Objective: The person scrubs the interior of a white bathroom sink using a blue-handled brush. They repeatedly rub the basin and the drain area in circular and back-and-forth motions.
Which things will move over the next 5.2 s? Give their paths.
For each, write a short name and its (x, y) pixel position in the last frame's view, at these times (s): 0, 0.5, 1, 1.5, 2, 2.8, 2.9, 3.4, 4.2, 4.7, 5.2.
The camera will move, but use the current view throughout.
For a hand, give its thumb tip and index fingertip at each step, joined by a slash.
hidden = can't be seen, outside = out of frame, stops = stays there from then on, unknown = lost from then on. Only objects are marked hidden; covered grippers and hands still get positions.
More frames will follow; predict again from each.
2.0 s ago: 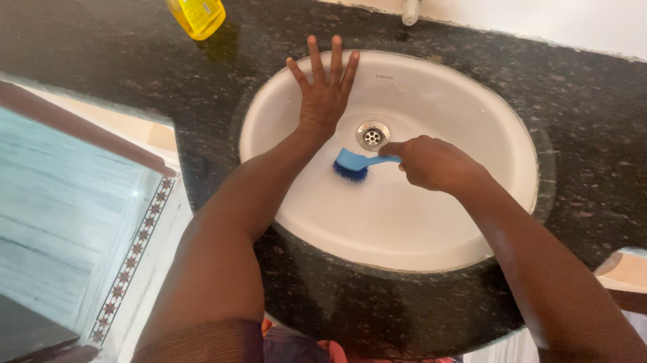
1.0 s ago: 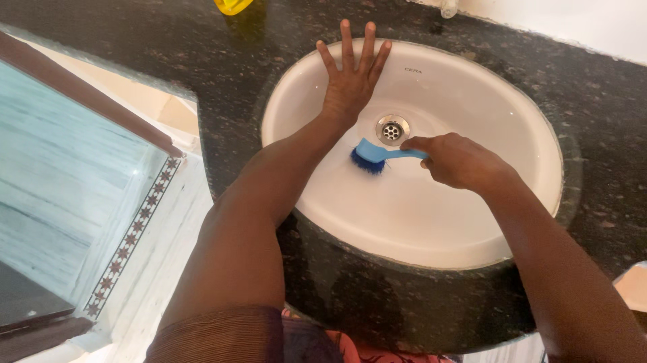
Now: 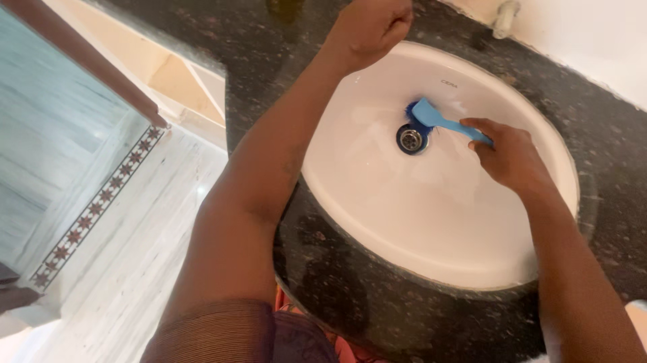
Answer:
blue scrub brush: (445, 123) (452, 139) (460, 170) (470, 175) (404, 174) (442, 161) (447, 155) (442, 148) (447, 136) (460, 138) (453, 146)
left hand: (401, 21)/(399, 26) (401, 10)/(390, 26) (393, 30)/(386, 37) (390, 35)/(384, 43) (408, 25)/(392, 34) (412, 22)/(397, 20) (413, 21)/(399, 20) (412, 25)/(401, 20) (408, 32)/(399, 26) (409, 30)/(402, 25) (404, 38)/(406, 30)
right hand: (472, 146)/(464, 122) (487, 163)/(477, 146) (511, 181)/(496, 167) (503, 186)/(491, 172) (459, 173)/(442, 159) (474, 175)/(462, 159) (477, 166)/(468, 147) (461, 174)/(463, 152) (470, 158)/(462, 141) (482, 156)/(472, 138) (483, 165)/(473, 147)

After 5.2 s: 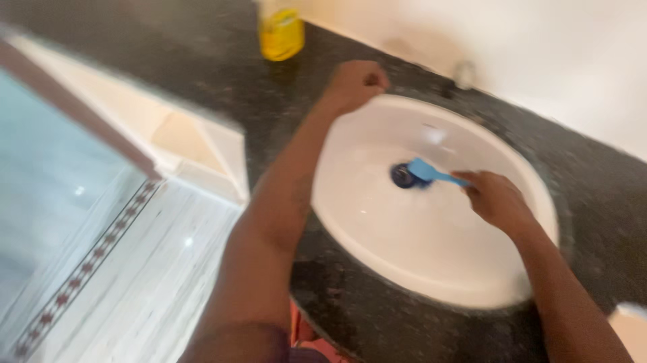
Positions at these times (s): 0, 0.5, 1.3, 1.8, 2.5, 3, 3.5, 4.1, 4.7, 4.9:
blue scrub brush: (438, 175) (422, 174) (440, 177) (438, 179) (448, 168) (377, 157) (471, 239) (584, 184) (396, 169) (408, 111)
left hand: (383, 89)/(385, 82) (370, 62)/(367, 60) (398, 85)/(389, 77) (416, 73)/(402, 88) (407, 73)/(388, 82) (394, 53)/(384, 63) (394, 51)/(387, 59) (404, 50)/(388, 61) (401, 52)/(385, 62) (395, 45)/(385, 57)
right hand: (467, 190)/(455, 175) (448, 187)/(438, 170) (438, 181)/(429, 164) (397, 182)/(387, 167) (474, 181)/(465, 168) (410, 176)/(396, 156) (526, 249)/(509, 235) (634, 230)/(615, 204) (444, 193)/(424, 171) (445, 136)/(427, 123)

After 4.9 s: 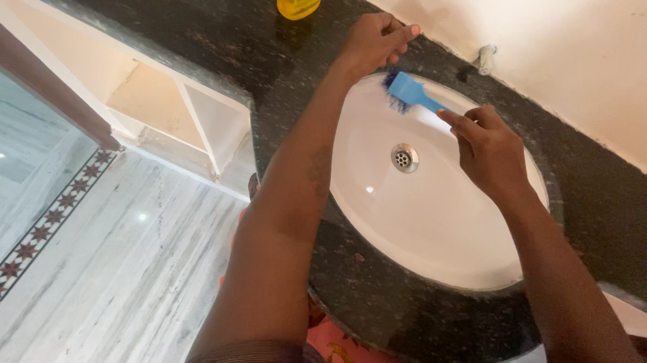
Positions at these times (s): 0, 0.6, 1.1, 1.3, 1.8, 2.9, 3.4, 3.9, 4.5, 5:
blue scrub brush: (425, 101) (458, 124) (433, 160) (432, 163) (429, 160) (434, 162) (441, 148) (440, 146) (436, 154) (429, 150)
left hand: (417, 31)/(402, 43) (412, 37)/(397, 47) (397, 53)/(393, 64) (388, 64)/(389, 68) (383, 64)/(384, 75) (381, 68)/(381, 75) unknown
right hand: (458, 129)/(443, 114) (503, 144)/(489, 131) (463, 173)/(448, 163) (462, 173)/(449, 162) (459, 172)/(454, 163) (462, 175)/(453, 163) (472, 162)/(462, 150) (471, 160)/(462, 148) (462, 169)/(451, 155) (455, 169)/(444, 154)

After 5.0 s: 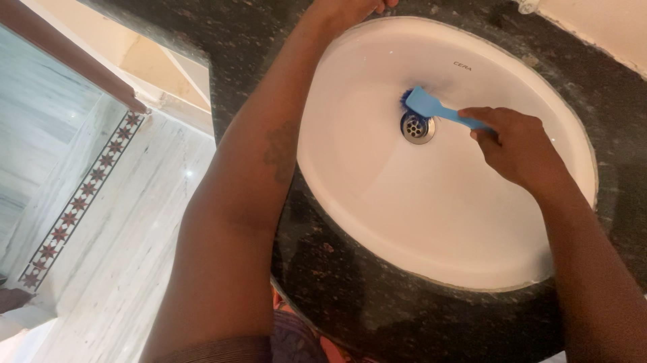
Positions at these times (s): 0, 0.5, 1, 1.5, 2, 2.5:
blue scrub brush: (444, 112) (459, 127) (464, 122) (461, 129) (459, 130) (473, 118)
left hand: (381, 11)/(386, 12) (369, 85)/(370, 83) (357, 92)/(358, 90) (357, 92)/(360, 88) (354, 92)/(358, 87) (359, 97)/(365, 91)
right hand: (475, 137)/(464, 117) (495, 145)/(481, 129) (502, 140)/(481, 121) (496, 143)/(479, 129) (495, 145)/(476, 129) (510, 135)/(494, 117)

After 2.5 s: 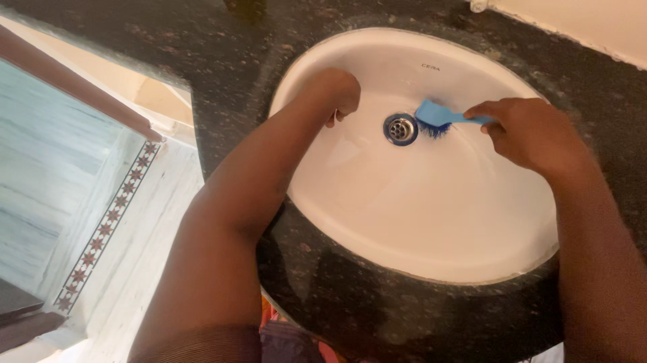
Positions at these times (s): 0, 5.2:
blue scrub brush: (453, 117) (486, 157)
left hand: (342, 108)/(348, 102) (363, 9)/outside
right hand: (491, 131)/(474, 115) (528, 175)/(510, 158)

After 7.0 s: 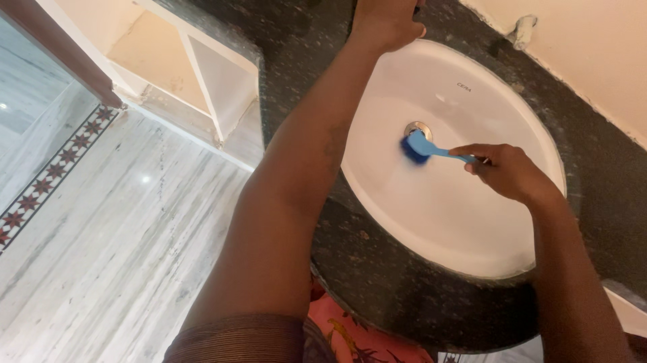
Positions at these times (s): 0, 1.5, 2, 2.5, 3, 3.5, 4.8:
blue scrub brush: (437, 151) (451, 146) (447, 131) stops
left hand: (420, 30)/(411, 10) (405, 44)/(389, 39) (428, 87)/(436, 90) (421, 103)/(426, 103) (416, 97)/(417, 100) (409, 95)/(414, 92) (402, 106)/(416, 109)
right hand: (472, 163)/(460, 150) (482, 157)/(470, 144) (482, 149)/(475, 137) (487, 146)/(479, 135) (487, 146)/(480, 133) (487, 156)/(476, 142) (492, 147)/(481, 138)

